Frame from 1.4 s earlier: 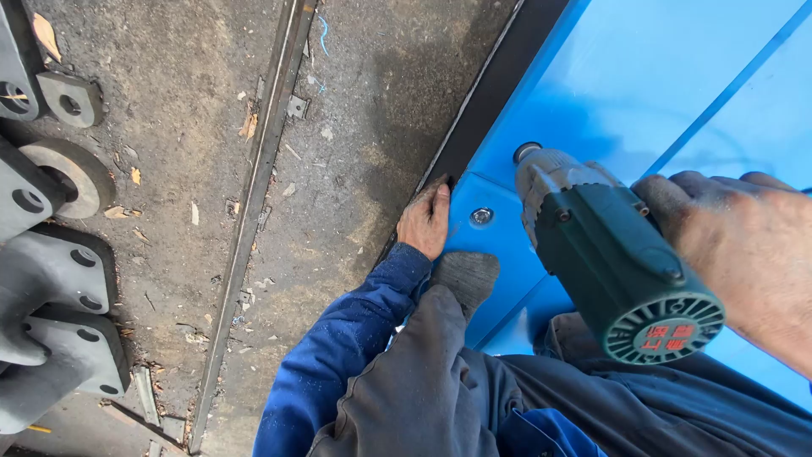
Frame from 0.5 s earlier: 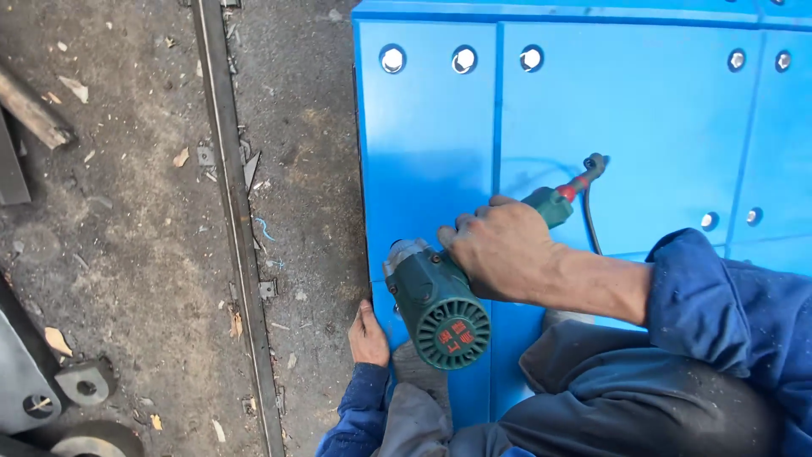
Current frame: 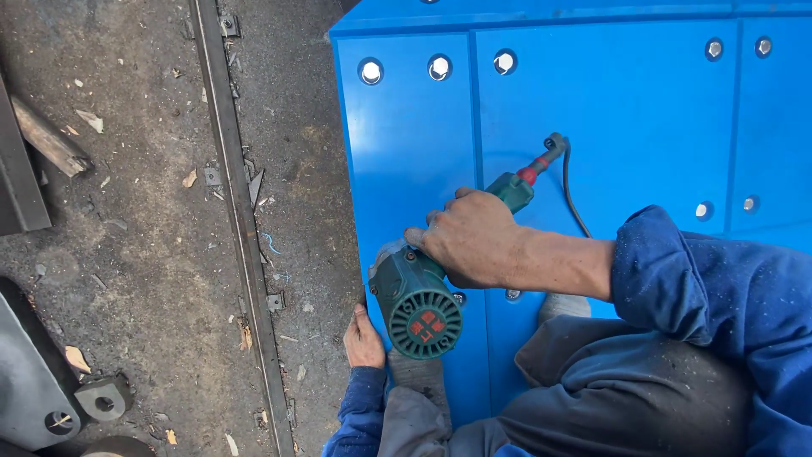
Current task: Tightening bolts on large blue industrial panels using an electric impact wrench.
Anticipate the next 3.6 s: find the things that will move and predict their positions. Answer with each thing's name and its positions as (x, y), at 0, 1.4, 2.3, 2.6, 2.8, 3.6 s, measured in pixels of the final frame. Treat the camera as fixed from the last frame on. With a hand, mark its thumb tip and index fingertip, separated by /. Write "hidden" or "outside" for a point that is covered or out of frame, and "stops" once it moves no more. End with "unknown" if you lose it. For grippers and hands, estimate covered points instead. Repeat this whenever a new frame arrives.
green corded electric impact wrench: (419, 292) (513, 280) (504, 283) (496, 289) (494, 288) (681, 135)
left hand: (358, 307)/(365, 308) (359, 306)/(369, 308) (355, 307)/(367, 310) (352, 309)/(357, 302) (349, 311)/(348, 310) (472, 128)/(440, 93)
right hand: (451, 258)/(432, 243) (534, 262)/(522, 240) (522, 252)/(518, 238) (510, 250)/(500, 238) (530, 253)/(525, 249) (668, 170)/(675, 146)

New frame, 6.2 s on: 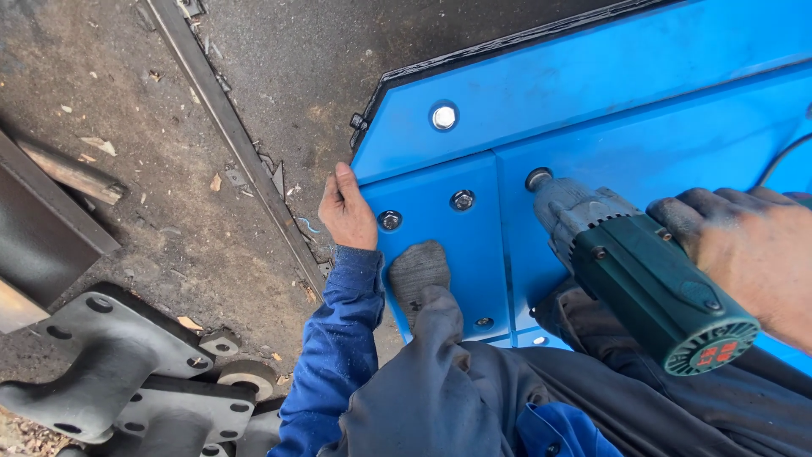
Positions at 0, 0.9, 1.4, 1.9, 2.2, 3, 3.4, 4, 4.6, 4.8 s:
green corded electric impact wrench: hidden (643, 304) (560, 294) (525, 300) (529, 300) (505, 296) (511, 298) (547, 304) (448, 329) (448, 325)
left hand: (339, 173)/(356, 188) (332, 174)/(340, 183) (335, 177)/(347, 184) (341, 174)/(354, 173) (342, 174)/(352, 163) (338, 178)/(351, 180) (339, 180)/(352, 176) (339, 185)/(349, 171) (332, 188)/(354, 165) (331, 189)/(354, 166)

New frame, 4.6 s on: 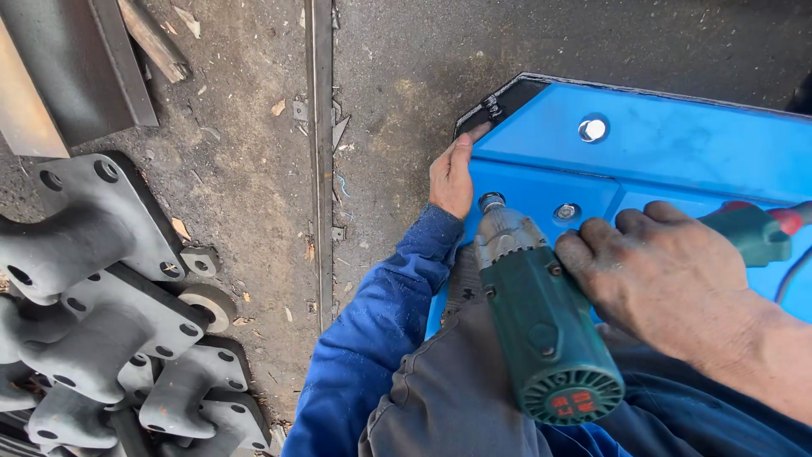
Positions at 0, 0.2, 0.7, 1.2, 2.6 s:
green corded electric impact wrench: (539, 311) (543, 307) (566, 333) (540, 299) (539, 299)
right hand: (593, 300)/(586, 249) (599, 284)/(591, 247) (614, 284)/(597, 259) (591, 282)/(596, 263) (591, 269)/(587, 236)

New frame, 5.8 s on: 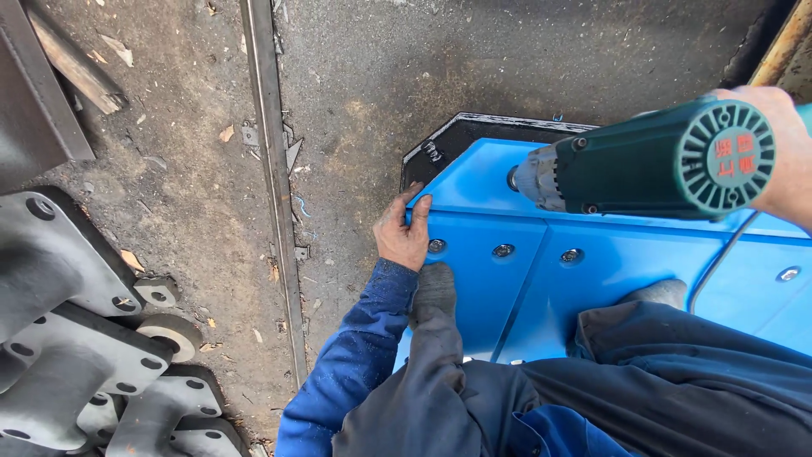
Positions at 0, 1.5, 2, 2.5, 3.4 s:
green corded electric impact wrench: (641, 165) outside outside outside outside
left hand: (428, 199)/(419, 187) (400, 192)/(388, 197) (485, 211)/(455, 189) (720, 246)/(720, 183) (675, 243)/(680, 155)
right hand: (753, 180)/(769, 141) outside unknown

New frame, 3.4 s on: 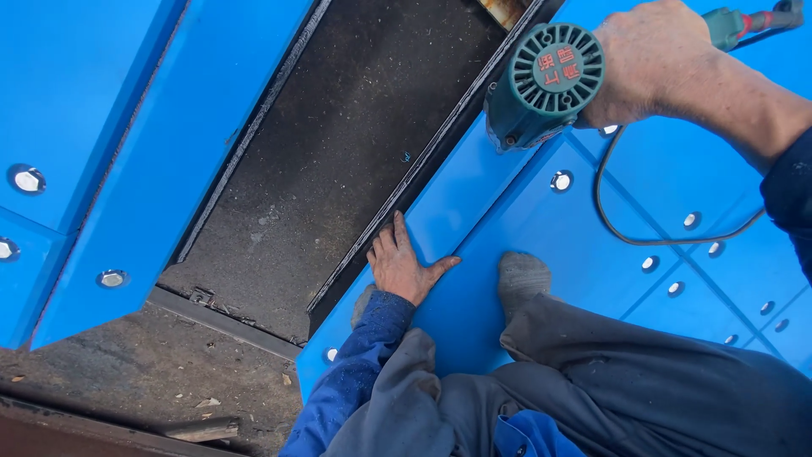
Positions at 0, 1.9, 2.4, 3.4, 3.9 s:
green corded electric impact wrench: (543, 91) (609, 85) (683, 237) (668, 240) (662, 238)
right hand: (587, 112)/(606, 80) (684, 126)/(666, 71) (699, 271)/(698, 223) (673, 234)/(680, 204) (666, 228)/(681, 203)

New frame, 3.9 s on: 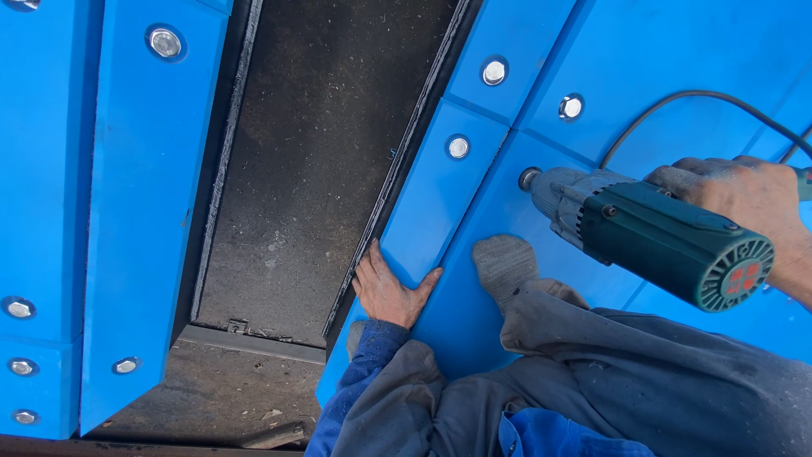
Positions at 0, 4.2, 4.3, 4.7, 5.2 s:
green corded electric impact wrench: (653, 231) hidden (725, 136) (623, 12) outside

